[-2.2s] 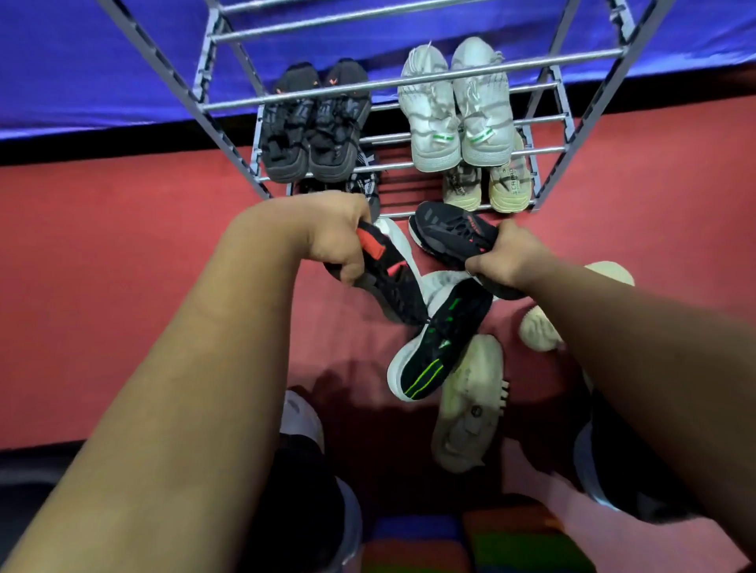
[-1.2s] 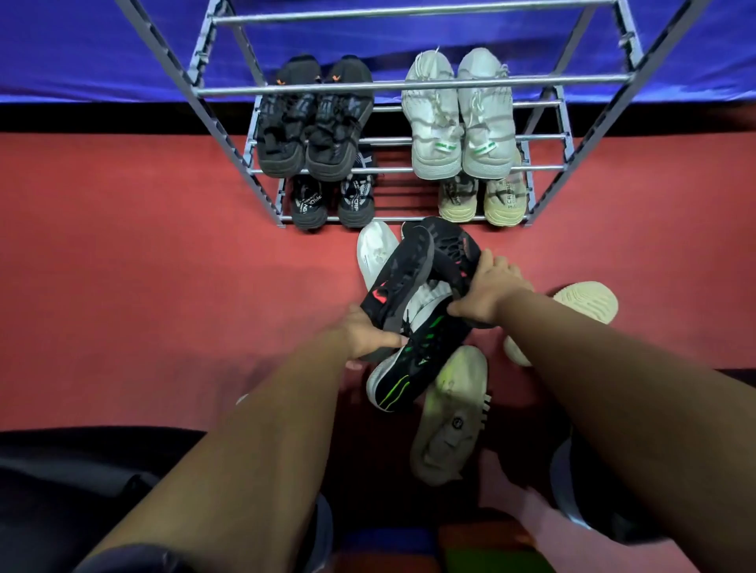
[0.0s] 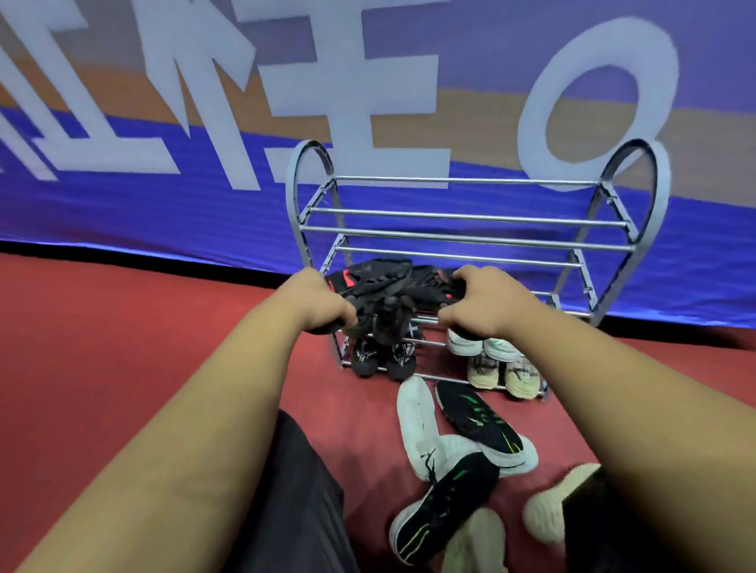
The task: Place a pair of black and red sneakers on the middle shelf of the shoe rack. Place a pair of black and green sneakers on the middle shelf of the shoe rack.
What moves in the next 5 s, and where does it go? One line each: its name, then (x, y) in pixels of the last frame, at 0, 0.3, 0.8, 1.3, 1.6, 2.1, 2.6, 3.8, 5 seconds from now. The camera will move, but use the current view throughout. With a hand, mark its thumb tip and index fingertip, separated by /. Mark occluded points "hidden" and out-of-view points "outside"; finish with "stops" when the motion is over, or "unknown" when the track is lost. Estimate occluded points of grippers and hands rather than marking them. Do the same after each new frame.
black and red sneaker: (366, 284) (360, 256) (358, 252) (359, 255) (358, 255) (359, 254) (357, 255) (349, 259) (349, 259)
black and red sneaker: (428, 287) (418, 262) (418, 253) (406, 253) (398, 255) (399, 257) (399, 260) stops
black and green sneaker: (446, 507) (446, 507) (446, 507) (446, 507) (446, 507) (446, 507) (446, 507) (446, 505) (421, 434)
left hand: (355, 324)/(332, 322) (372, 287)/(325, 276) (377, 266)/(332, 263) (364, 293)/(336, 271) (364, 283)/(338, 260) (362, 283)/(330, 257) (352, 291)/(334, 278) (414, 523)/(420, 512) (430, 493)/(392, 460)
right hand: (440, 317)/(453, 293) (409, 290)/(436, 275) (399, 271)/(430, 266) (386, 293)/(417, 252) (378, 287)/(403, 256) (374, 279)/(401, 258) (402, 292)/(415, 272) (489, 460)/(499, 436) (475, 464)/(502, 419)

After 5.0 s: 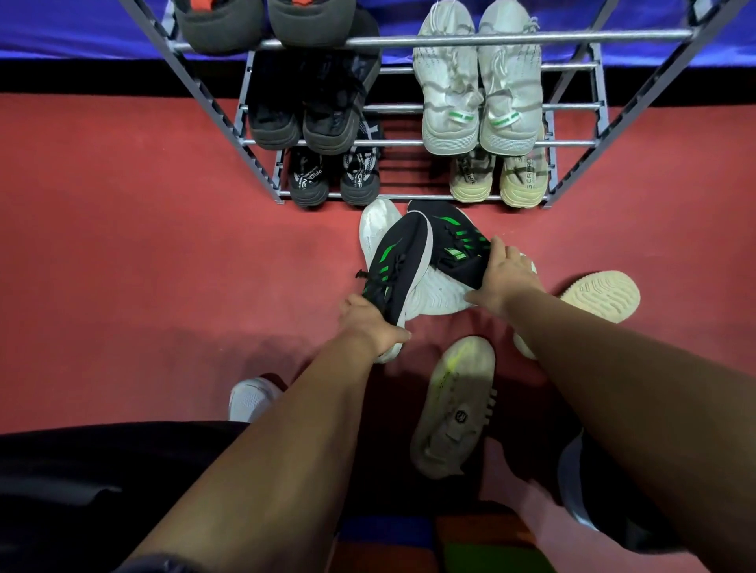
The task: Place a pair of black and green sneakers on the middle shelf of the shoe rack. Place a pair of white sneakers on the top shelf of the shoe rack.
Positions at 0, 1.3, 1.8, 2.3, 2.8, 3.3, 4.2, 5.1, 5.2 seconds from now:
black and green sneaker: (396, 272) (407, 50) outside outside outside outside outside stops
black and green sneaker: (456, 245) hidden hidden outside outside outside outside stops
white sneaker: (377, 229) (377, 229) (377, 229) (377, 229) (377, 229) (377, 229) (377, 229) (387, 249) (386, 246)
white sneaker: (442, 294) (442, 294) (442, 294) (442, 294) (442, 294) (442, 294) (442, 294) (462, 298) (464, 297)
left hand: (411, 336)/(363, 307) (415, 67)/(328, 46) outside outside (511, 59)/outside (560, 32)/outside (418, 230)/(406, 237) (431, 293)/(382, 282) (425, 294)/(380, 283)
right hand: (464, 296)/(498, 240) (741, 0)/outside outside outside (579, 32)/outside (595, 22)/outside (509, 214)/(522, 206) (500, 307)/(523, 267) (498, 310)/(526, 262)

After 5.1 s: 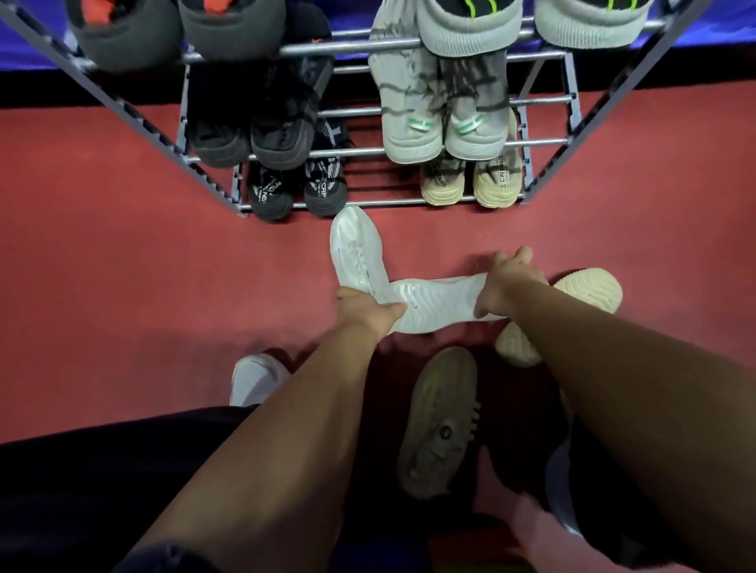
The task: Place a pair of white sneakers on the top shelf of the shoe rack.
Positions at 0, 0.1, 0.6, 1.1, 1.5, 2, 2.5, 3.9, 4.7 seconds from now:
white sneaker: (359, 260) (358, 258) (345, 281) (349, 291) (350, 285) (336, 275) (180, 193) outside outside
white sneaker: (443, 302) (445, 302) (454, 251) (437, 277) (436, 271) (431, 264) (370, 121) outside outside
left hand: (407, 307)/(356, 297) (401, 308)/(354, 298) (383, 324)/(326, 313) (384, 335)/(333, 327) (393, 338)/(330, 321) (356, 302)/(305, 288) (200, 168)/(160, 197) outside outside
right hand: (480, 316)/(502, 271) (478, 320)/(504, 266) (491, 278)/(502, 252) (443, 336)/(455, 292) (429, 330)/(474, 271) (427, 293)/(463, 261) (392, 124)/(480, 122) outside outside

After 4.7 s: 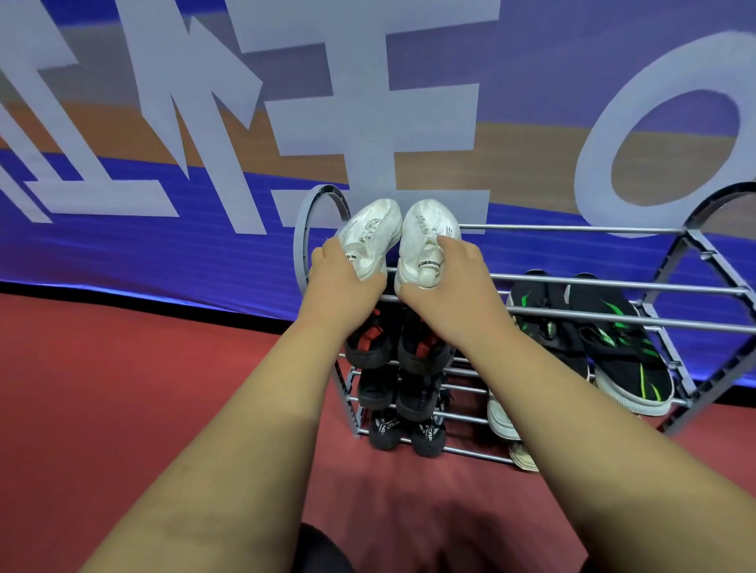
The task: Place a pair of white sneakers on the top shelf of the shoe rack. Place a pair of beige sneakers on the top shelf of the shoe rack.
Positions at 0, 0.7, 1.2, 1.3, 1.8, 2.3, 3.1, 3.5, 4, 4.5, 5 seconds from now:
beige sneaker: outside outside outside outside outside outside outside outside (487, 566) (519, 555) hidden
beige sneaker: outside outside outside outside outside outside (581, 572) (578, 566) (554, 555) (568, 533) (687, 511)
left hand: (383, 268)/(349, 250) (363, 281)/(352, 253) (499, 417)/(483, 430) (495, 457)/(479, 467) outside outside outside/(450, 564) outside/(447, 571) outside/(437, 555) (498, 565)/(475, 530) (546, 441)/(470, 424)
right hand: (403, 279)/(429, 250) (470, 316)/(476, 277) (550, 419)/(537, 416) (565, 461)/(560, 464) outside outside outside outside outside/(585, 570) (557, 536)/(577, 517) (665, 479)/(637, 421)

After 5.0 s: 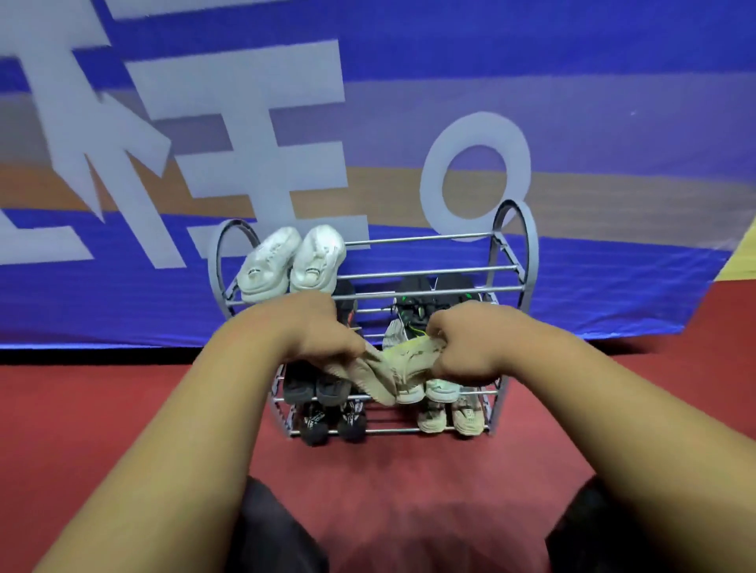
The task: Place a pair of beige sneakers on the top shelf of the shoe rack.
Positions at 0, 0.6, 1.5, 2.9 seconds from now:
beige sneaker: (363, 369) (360, 254) (386, 254) (410, 238)
beige sneaker: (413, 359) (444, 233) (454, 255) (447, 238)
left hand: (361, 349)/(328, 356) (359, 277)/(329, 265) (396, 277)/(366, 270) (426, 283)/(405, 266)
right hand: (439, 367)/(437, 344) (454, 274)/(465, 238) (447, 282)/(473, 254) (444, 279)/(455, 261)

